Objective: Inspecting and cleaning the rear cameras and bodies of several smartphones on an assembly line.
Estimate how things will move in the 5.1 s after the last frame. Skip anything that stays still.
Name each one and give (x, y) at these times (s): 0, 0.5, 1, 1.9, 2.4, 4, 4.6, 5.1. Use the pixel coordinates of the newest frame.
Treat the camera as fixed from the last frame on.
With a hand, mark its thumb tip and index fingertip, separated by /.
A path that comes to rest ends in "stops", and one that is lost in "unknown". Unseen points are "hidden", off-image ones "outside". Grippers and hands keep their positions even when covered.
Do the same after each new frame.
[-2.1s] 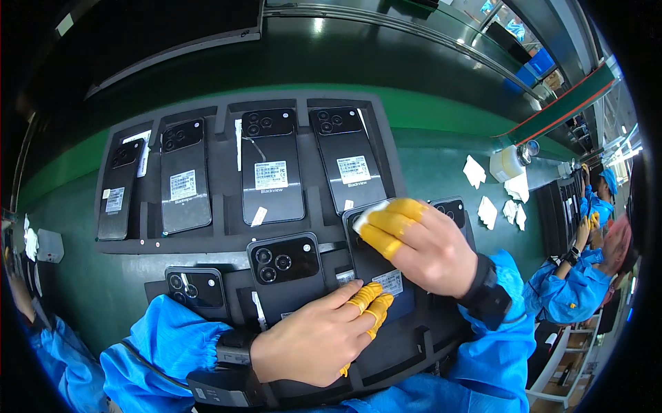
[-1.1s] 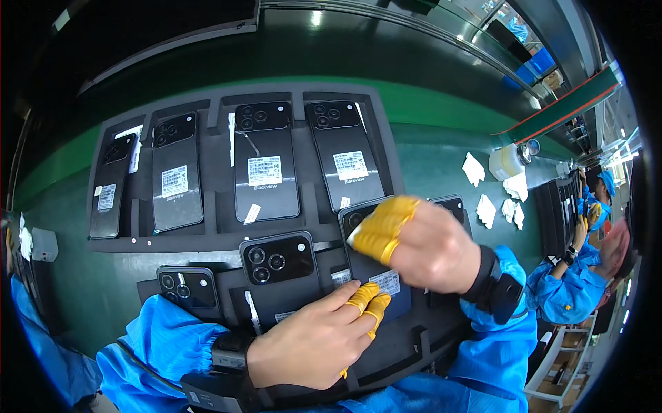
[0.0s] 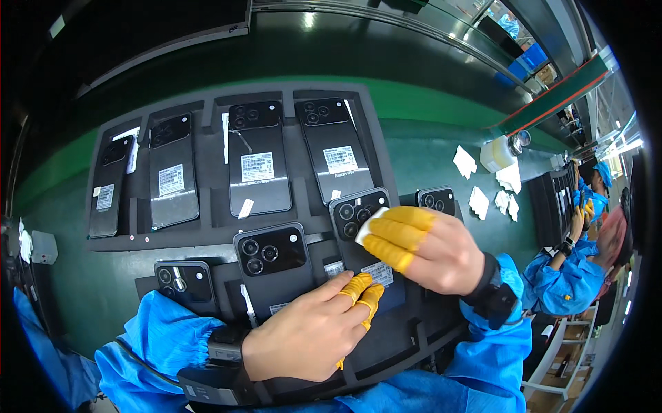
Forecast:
small white cleaning wipe: (369, 226) (294, 258) (259, 263) (256, 266) (289, 239) (327, 256) (253, 258) (281, 233)
left hand: (347, 345)/(358, 318) (289, 365)/(305, 336) (282, 369)/(292, 345) (284, 368)/(297, 340) (284, 367)/(303, 339) (280, 364)/(296, 339) stops
right hand: (402, 262)/(374, 242) (342, 286)/(304, 264) (302, 306)/(261, 283) (300, 282)/(264, 264) (329, 257)/(300, 239) (352, 284)/(319, 263) (295, 286)/(269, 271) (319, 256)/(294, 238)

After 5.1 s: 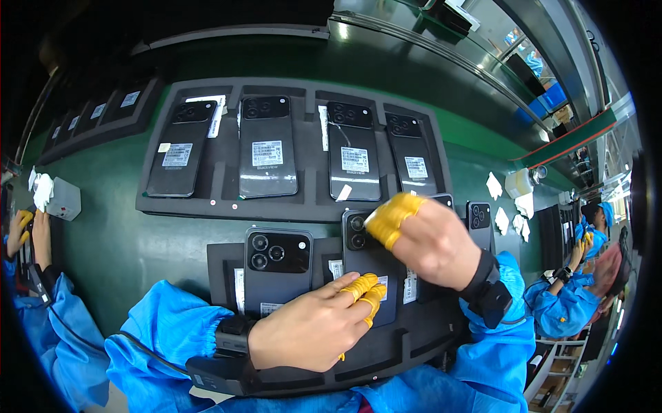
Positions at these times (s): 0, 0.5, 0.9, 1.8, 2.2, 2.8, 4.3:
small white cleaning wipe: (370, 219) (400, 236) (251, 241) (276, 259) (285, 247) (279, 268) (273, 254)
left hand: (344, 343)/(361, 317) (345, 343)/(364, 315) (288, 362)/(314, 327) (298, 366)/(312, 335) (294, 362)/(319, 327) stops
right hand: (399, 242)/(384, 224) (422, 254)/(406, 238) (302, 275)/(265, 250) (318, 281)/(282, 256) (323, 270)/(292, 257) (333, 288)/(299, 276) (311, 278)/(274, 255)

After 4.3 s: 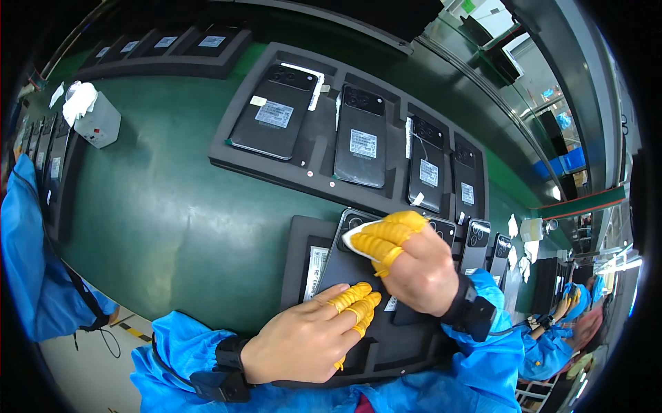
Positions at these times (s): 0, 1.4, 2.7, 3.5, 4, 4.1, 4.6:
small white cleaning wipe: (352, 239) (330, 244) (362, 226) (461, 296) (495, 303) stops
left hand: (334, 347)/(365, 320) (333, 346)/(357, 323) (333, 343)/(366, 317) (318, 327)/(352, 309) (293, 326)/(316, 295) (290, 323)/(315, 294) (270, 325)/(297, 298)
right hand: (378, 268)/(358, 239) (363, 270)/(349, 247) (387, 264)/(377, 243) (461, 320)/(466, 306) (491, 307)/(499, 302) (489, 308)/(500, 301) (486, 313)/(502, 305)

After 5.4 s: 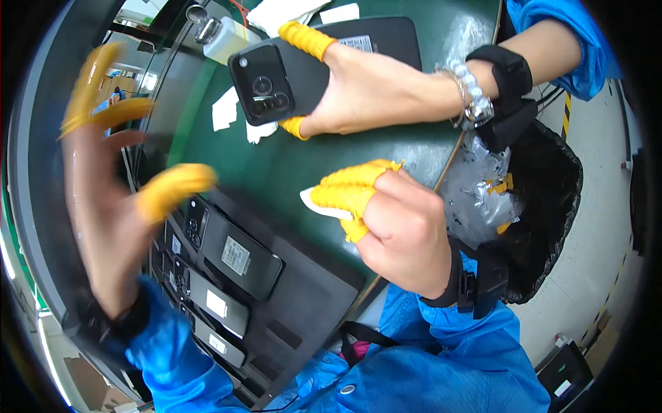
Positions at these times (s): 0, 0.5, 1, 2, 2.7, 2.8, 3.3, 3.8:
small white cleaning wipe: (319, 203) (320, 208) (322, 212) (348, 194) outside outside (177, 208) (194, 348)
left hand: (167, 188)/(99, 85) (279, 141)/(250, 43) (293, 140)/(270, 62) (215, 374)/(210, 358) (243, 394)/(238, 388) (241, 395)/(236, 389) (247, 394)/(241, 382) (258, 390)/(241, 372)
right hand: (344, 219)/(329, 208) (352, 225)/(324, 201) (355, 227)/(324, 205) (358, 196)/(337, 181) outside outside outside (206, 353)/(194, 354)

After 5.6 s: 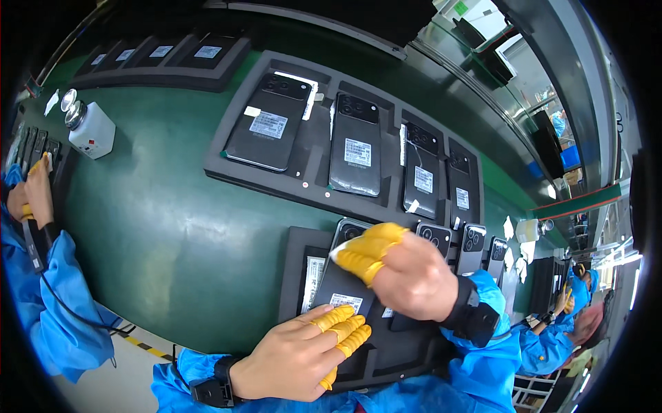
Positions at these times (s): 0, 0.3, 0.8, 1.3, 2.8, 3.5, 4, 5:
small white cleaning wipe: (337, 251) (378, 242) (350, 251) (342, 244) (373, 221) (387, 226) (386, 248) (353, 251)
left hand: (331, 361)/(366, 333) (329, 360)/(362, 333) (333, 357)/(364, 332) (332, 357)/(365, 331) (330, 352)/(358, 334) (327, 352)/(355, 333) (330, 353)/(360, 329) (318, 358)/(342, 340)
right hand: (378, 282)/(355, 258) (404, 264)/(384, 242) (387, 281)/(362, 260) (374, 282)/(349, 258) (380, 268)/(364, 240) (403, 254)/(390, 230) (411, 268)/(394, 249) (377, 287)/(371, 264)

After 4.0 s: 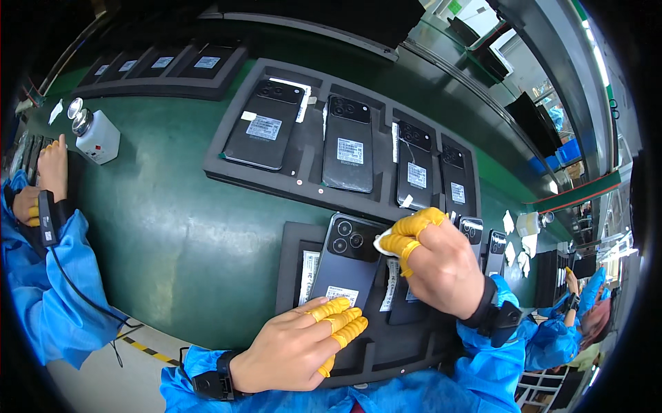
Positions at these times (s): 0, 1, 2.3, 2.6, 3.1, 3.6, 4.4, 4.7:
small white cleaning wipe: (382, 243) (347, 245) (456, 285) (435, 279) (352, 237) (346, 242) (377, 199) (357, 240)
left hand: (329, 348)/(358, 324) (317, 353)/(341, 335) (318, 349)/(346, 331) (311, 344)/(339, 329) (327, 347)/(348, 333) (327, 351)/(357, 330) (325, 348)/(352, 329) (326, 345)/(348, 334)
right hand: (408, 261)/(389, 243) (372, 280)/(365, 257) (466, 309)/(461, 284) (446, 307)/(441, 282) (371, 269)/(351, 245) (379, 275)/(358, 247) (405, 222)/(396, 206) (384, 262)/(371, 243)

